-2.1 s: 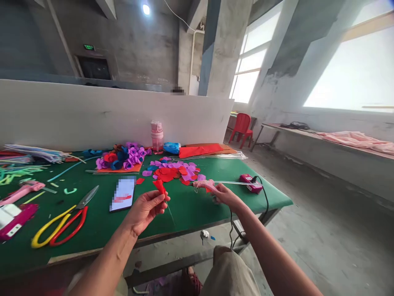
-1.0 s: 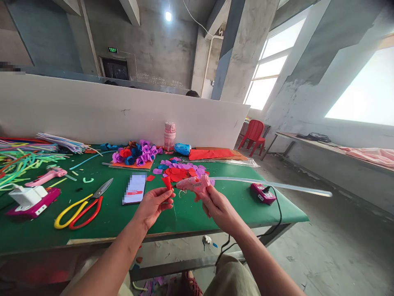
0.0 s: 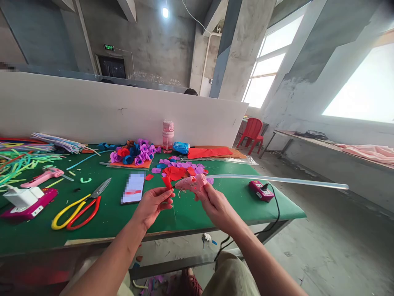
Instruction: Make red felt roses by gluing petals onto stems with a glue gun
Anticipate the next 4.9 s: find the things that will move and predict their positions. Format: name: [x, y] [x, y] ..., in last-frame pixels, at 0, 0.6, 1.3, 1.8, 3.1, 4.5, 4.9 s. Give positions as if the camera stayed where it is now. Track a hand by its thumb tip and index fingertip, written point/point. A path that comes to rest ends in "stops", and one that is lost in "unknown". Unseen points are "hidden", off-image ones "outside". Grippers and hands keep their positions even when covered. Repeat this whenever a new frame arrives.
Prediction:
right hand: [200, 192]/[196, 196] [201, 193]/[196, 192] [205, 194]/[200, 197] [202, 195]/[197, 193] [201, 196]/[197, 187] [201, 196]/[195, 193] [201, 196]/[196, 194]

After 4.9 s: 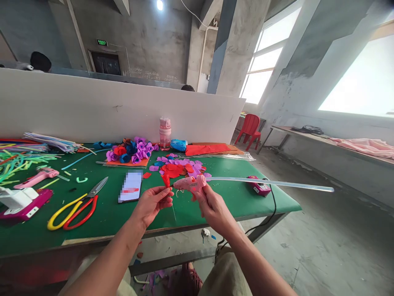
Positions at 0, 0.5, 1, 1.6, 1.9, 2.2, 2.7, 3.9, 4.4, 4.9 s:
red felt rose on stem: [166, 181] [166, 180] [167, 180] [166, 180] [163, 178] [162, 176] [151, 176] [146, 186] [150, 190] [151, 191]
pink glue gun with long glue stick: [194, 183] [193, 183] [194, 183] [193, 183] [209, 181] [206, 187] [200, 182] [181, 197] [184, 201] [182, 202]
left hand: [170, 189]/[172, 189] [170, 189]/[172, 189] [170, 189]/[171, 189] [169, 190]/[171, 189] [167, 188]/[169, 186] [166, 186]/[168, 185] [157, 186]/[157, 185] [153, 196]/[151, 196] [157, 201]/[155, 199] [157, 200]/[156, 199]
right hand: [198, 193]/[193, 191] [197, 192]/[193, 187] [197, 192]/[193, 190] [196, 193]/[194, 194] [209, 186]/[209, 189] [205, 192]/[208, 194] [198, 190]/[200, 185] [182, 209]/[179, 206] [183, 216]/[180, 213] unknown

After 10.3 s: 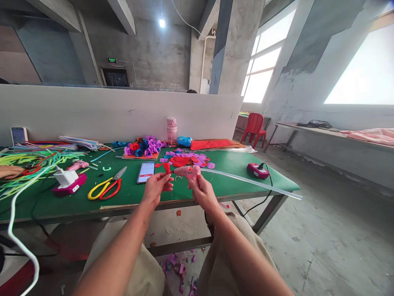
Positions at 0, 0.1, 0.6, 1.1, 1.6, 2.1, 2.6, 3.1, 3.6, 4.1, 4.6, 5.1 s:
red felt rose on stem: [167, 168] [167, 168] [167, 168] [171, 168] [176, 172] [175, 172] [177, 173] [176, 173] [174, 173] [169, 169] [175, 172] [179, 174]
pink glue gun with long glue stick: [190, 172] [190, 172] [197, 169] [211, 170] [218, 174] stops
left hand: [172, 174]/[170, 176] [172, 174]/[170, 176] [171, 174]/[170, 175] [173, 177]/[175, 177] [178, 179]/[178, 178] [180, 180]/[180, 181] [182, 182]/[181, 181] [182, 181]/[180, 181] [179, 180]/[177, 182] [174, 177]/[174, 177] [179, 182]/[180, 182] [182, 183]/[181, 184]
right hand: [190, 180]/[189, 183] [190, 180]/[189, 185] [199, 173]/[197, 177] [211, 172]/[216, 177] [194, 175]/[190, 175] [184, 182]/[180, 179] [183, 182]/[180, 179] [184, 183]/[180, 179] [185, 184]/[180, 176] [198, 176]/[196, 178] [189, 179]/[188, 184] [188, 180]/[187, 183]

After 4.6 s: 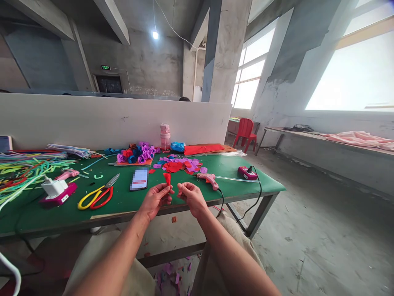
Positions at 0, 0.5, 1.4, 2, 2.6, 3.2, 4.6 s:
right hand: [181, 184]/[180, 190] [180, 186]/[179, 188] [180, 186]/[180, 189] [187, 179]/[189, 192] [180, 187]/[179, 187] [179, 188]/[182, 192] [175, 190]/[176, 188]

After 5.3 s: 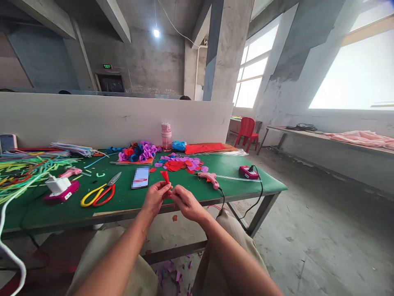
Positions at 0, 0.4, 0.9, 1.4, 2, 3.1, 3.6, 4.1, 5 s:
red felt rose on stem: [166, 177] [157, 174] [169, 178] [191, 173] [206, 166] [205, 167] [200, 167] [171, 184] [171, 186]
left hand: [172, 185]/[170, 185] [164, 182]/[163, 182] [175, 187]/[173, 187] [185, 195]/[183, 192] [183, 223]/[185, 222] [195, 216]/[193, 223] [179, 239]/[185, 237] [178, 195]/[179, 189] [172, 190]/[173, 190]
right hand: [174, 196]/[174, 204] [157, 244]/[158, 244] [177, 189]/[178, 185] [188, 179]/[187, 180] [205, 172]/[203, 173] [203, 172]/[200, 176] [199, 174]/[195, 177] [175, 191]/[172, 192] [177, 192]/[178, 187]

